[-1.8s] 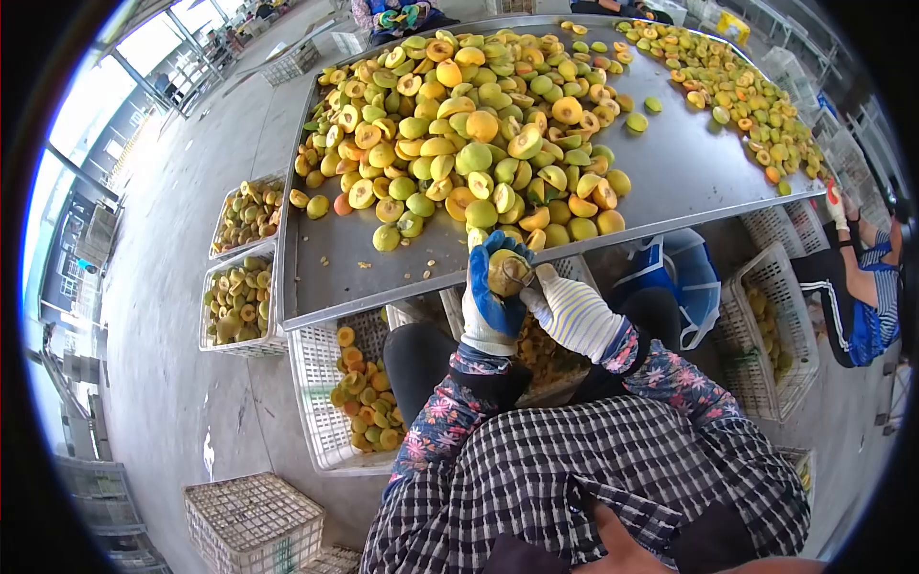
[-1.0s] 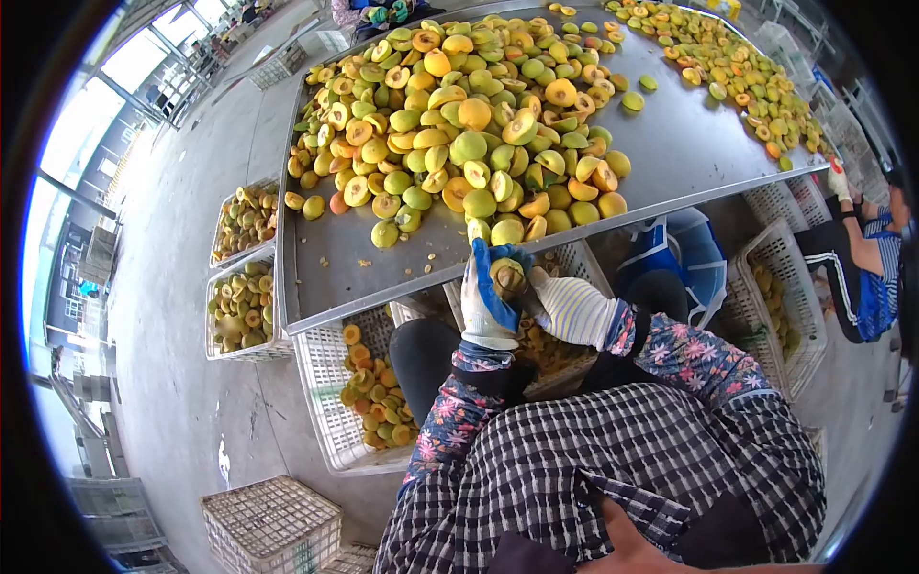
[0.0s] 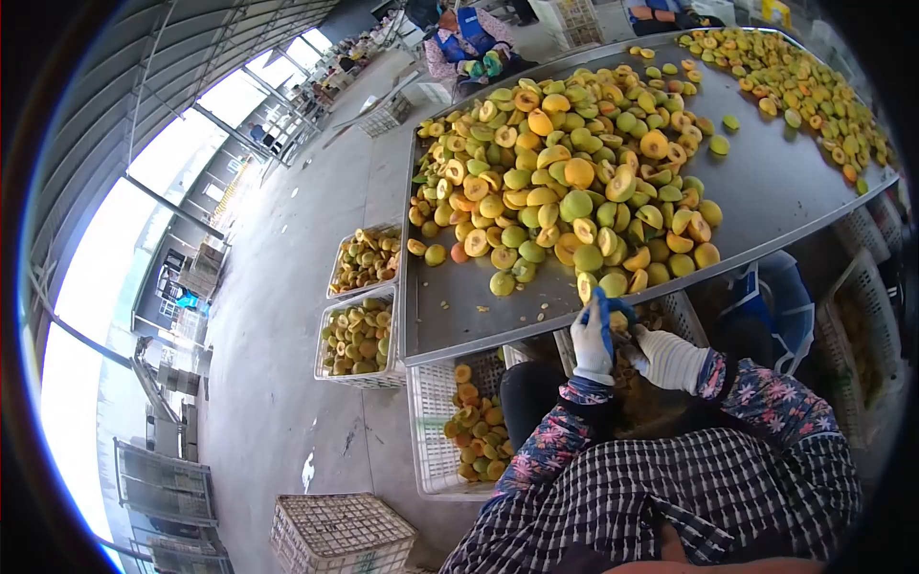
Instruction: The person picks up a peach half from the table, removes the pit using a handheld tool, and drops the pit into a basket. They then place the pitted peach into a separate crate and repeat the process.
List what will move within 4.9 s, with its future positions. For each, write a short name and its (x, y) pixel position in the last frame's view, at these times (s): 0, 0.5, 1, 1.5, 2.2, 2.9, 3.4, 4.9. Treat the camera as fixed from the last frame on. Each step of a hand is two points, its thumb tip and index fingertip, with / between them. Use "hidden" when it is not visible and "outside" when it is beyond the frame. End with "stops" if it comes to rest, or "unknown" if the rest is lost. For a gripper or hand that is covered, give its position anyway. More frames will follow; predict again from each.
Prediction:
metal pitting tool: (629, 334) (632, 348) (634, 340) (647, 360) (653, 370) (631, 305) (621, 318) (613, 344)
yellow-green peach half: (619, 321) (623, 333) (626, 328) (577, 332) hidden hidden hidden hidden
yellow peach half: (586, 287) (586, 287) (586, 287) (586, 287) (575, 275) (593, 288) (608, 310) (610, 324)
left hand: (594, 295)/(613, 300) (625, 302)/(634, 303) (617, 295)/(631, 306) (568, 301)/(575, 303) (584, 291)/(589, 270) (557, 272)/(586, 259) (587, 289)/(607, 283) (601, 291)/(618, 301)
right hand: (629, 352)/(633, 337) (623, 357)/(618, 351) (628, 344)/(637, 362) (647, 373)/(649, 377) (667, 381)/(663, 362) (639, 330)/(640, 302) (634, 340)/(640, 316) (617, 358)/(606, 348)

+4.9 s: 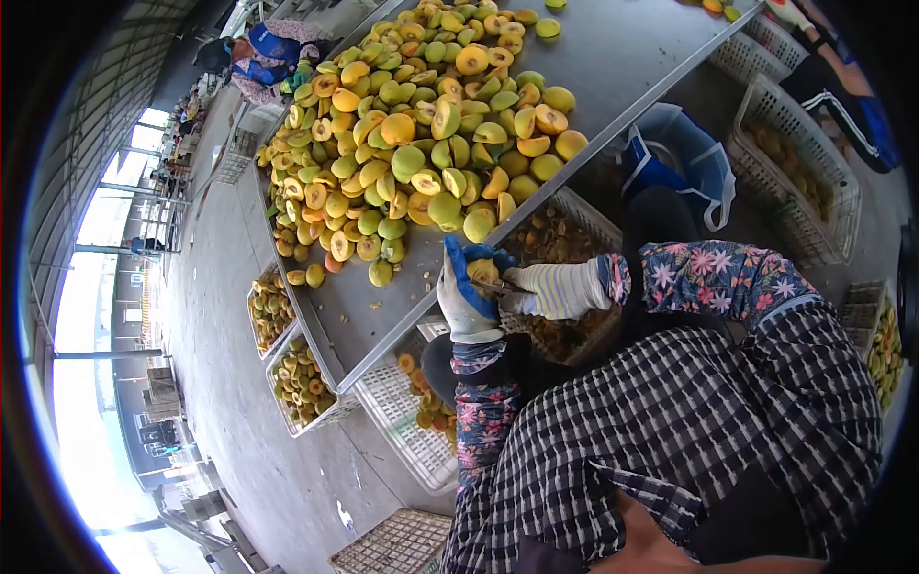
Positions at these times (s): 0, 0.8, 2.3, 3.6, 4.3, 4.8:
metal pitting tool: (498, 290) (510, 286) (528, 260) (496, 258) (502, 271) (504, 271)
green-skinned peach half: (445, 210) (445, 210) (437, 240) (471, 264) (484, 273) (480, 264)
left hand: (453, 247)/(481, 246) (454, 246)/(491, 247) (404, 237)/(419, 216) (463, 258)/(445, 244) (423, 264)/(469, 242) (433, 264)/(463, 245)
right hand: (508, 304)/(495, 296) (515, 282)/(527, 311) (544, 285)/(539, 260) (509, 279)/(506, 258) (524, 288)/(516, 267) (523, 288)/(506, 272)

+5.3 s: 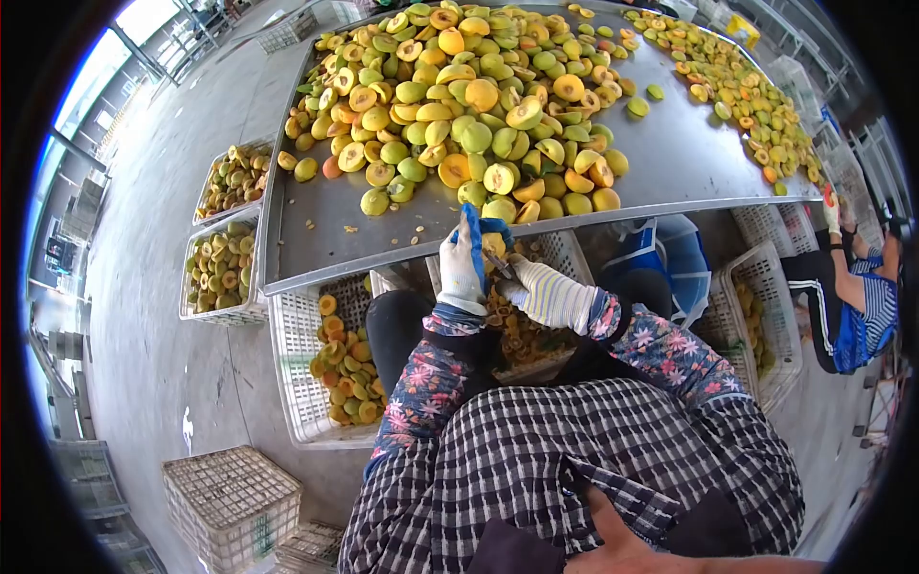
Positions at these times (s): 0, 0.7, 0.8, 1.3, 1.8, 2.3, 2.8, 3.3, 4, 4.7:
metal pitting tool: (503, 267) (511, 268) (514, 263) (524, 270) (556, 285) (563, 271) (563, 264) (571, 252) (533, 244) (528, 260)
green-skinned peach half: (492, 248) (506, 251) (512, 245) (515, 254) (498, 273) (479, 294) hidden hidden hidden hidden
yellow-green peach half: (498, 211) (498, 211) (498, 211) (498, 211) (498, 211) (498, 211) (498, 211) (481, 206) (502, 249) (511, 254)
left hand: (461, 210)/(495, 223) (496, 205)/(516, 232) (498, 204)/(519, 227) (516, 223)/(525, 220) (405, 287)/(414, 293) (462, 247)/(489, 255) (473, 216)/(455, 194) (462, 181)/(478, 182) (473, 220)/(496, 198) (477, 221)/(503, 222)
right hand: (500, 289)/(494, 263) (509, 285)/(507, 275) (509, 283)/(503, 285) (521, 283)/(521, 303) (564, 307)/(567, 297) (565, 295)/(568, 279) (566, 287)/(570, 274) (567, 275)/(567, 259) (525, 269)/(526, 240) (539, 282)/(546, 267)

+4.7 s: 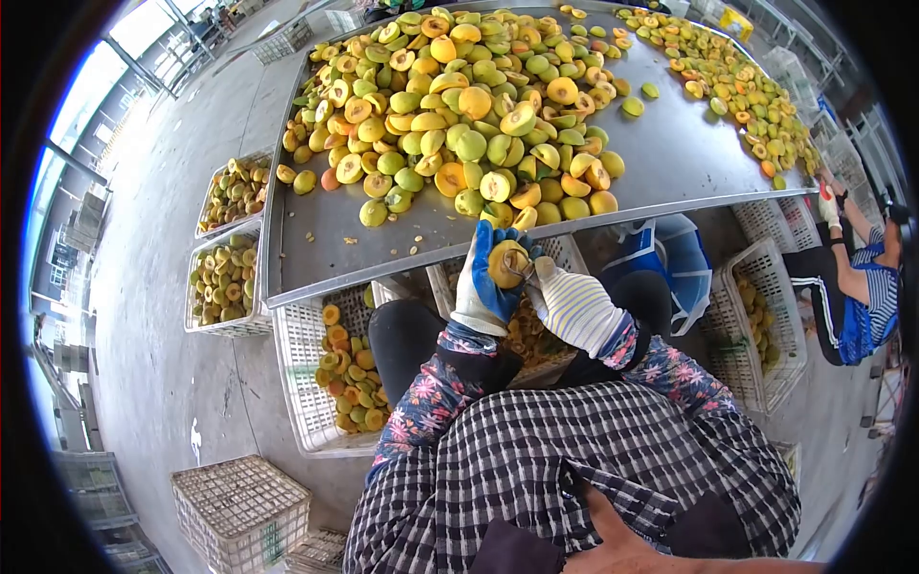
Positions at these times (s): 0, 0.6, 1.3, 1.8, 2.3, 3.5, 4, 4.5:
metal pitting tool: (524, 268) (515, 280) (516, 278) (513, 284) stops
left hand: (472, 231)/(498, 231) (501, 249)/(499, 228) (483, 230)/(497, 229) (521, 256)/(502, 234) (515, 259)/(497, 236) (485, 246)/(497, 247) stops
right hand: (536, 290)/(542, 274) (524, 299)/(527, 275) (529, 306)/(529, 283) (522, 306)/(526, 292) (518, 306)/(526, 289) (504, 311)/(504, 288) stops

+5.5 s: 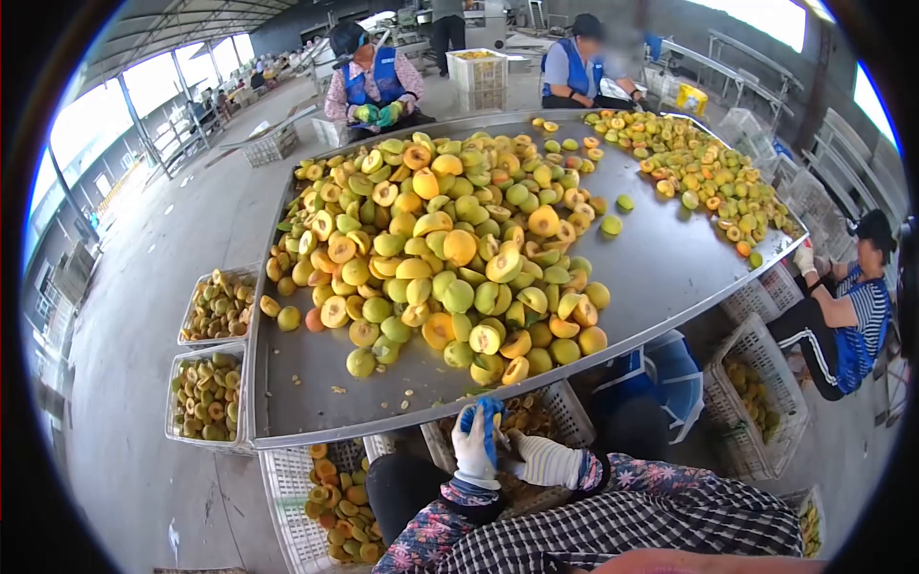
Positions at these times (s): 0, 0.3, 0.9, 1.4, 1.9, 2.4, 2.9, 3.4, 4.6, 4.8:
metal pitting tool: (507, 443) (506, 445) (507, 447) (507, 448) (500, 430) (489, 430) (485, 428) (489, 431) (494, 442) (497, 445)
yellow-green peach half: (497, 425) (497, 424) (497, 423) (498, 423) (479, 417) (469, 415) (466, 413) (473, 414) (487, 423) (492, 425)
left hand: (479, 404)/(491, 405) (481, 407)/(489, 403) (477, 407)/(488, 403) (480, 406)/(488, 402) (484, 416)/(474, 393) (446, 397)/(451, 387) (470, 401)/(452, 385) (440, 396)/(465, 393) (467, 384)/(495, 400) (469, 385)/(498, 401)
right hand: (503, 463)/(504, 442) (502, 464)/(502, 441) (502, 464)/(504, 440) (500, 465)/(502, 440) (500, 455)/(491, 436) (499, 450)/(499, 427) (497, 446)/(494, 435) (493, 456)/(490, 433) (498, 472)/(500, 462) (503, 468)/(502, 472)

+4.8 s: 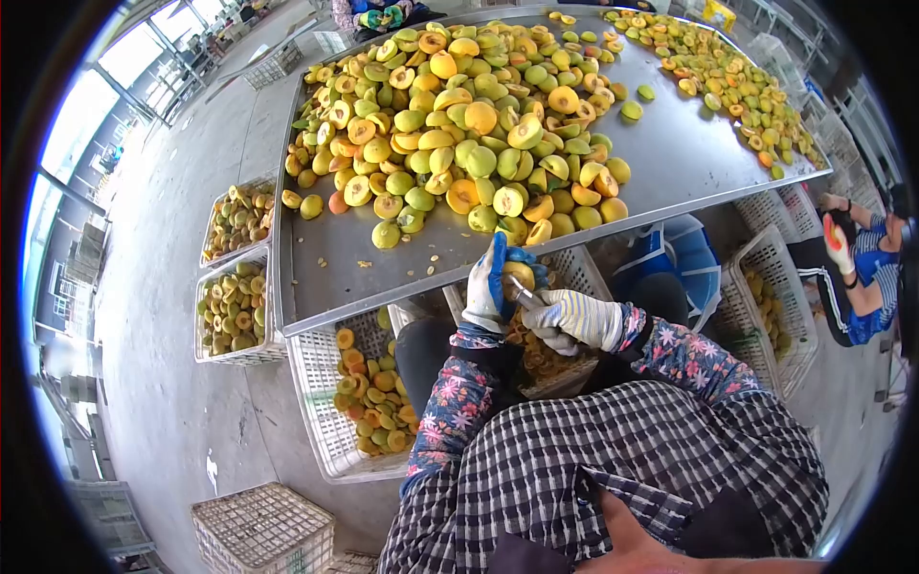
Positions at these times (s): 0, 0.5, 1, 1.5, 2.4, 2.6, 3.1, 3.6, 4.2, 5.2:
metal pitting tool: (524, 294) (548, 300) (574, 315) (591, 306) (534, 264) (539, 268) (533, 288) (537, 289) (550, 283) (549, 297)
orange-fleshed peach half: (462, 195) (462, 195) (462, 195) (466, 194) (515, 252) (523, 256) (520, 268) (517, 269) (526, 267) (533, 279)
left hand: (496, 235)/(524, 254) (470, 251)/(488, 252) (436, 246)/(416, 226) (519, 210)/(505, 188) (481, 223)/(512, 223) (505, 229)/(528, 215) (491, 237)/(521, 243) (497, 230)/(530, 243) (510, 220)/(534, 237) (514, 237)/(539, 256)
right hand: (530, 317)/(529, 324) (550, 332)/(547, 324) (583, 334)/(577, 302) (611, 324)/(590, 295) (546, 288)/(545, 279) (547, 295)/(543, 288) (542, 304)/(538, 290) (546, 293)/(534, 301) (556, 302)/(557, 316) (557, 317)/(556, 322)

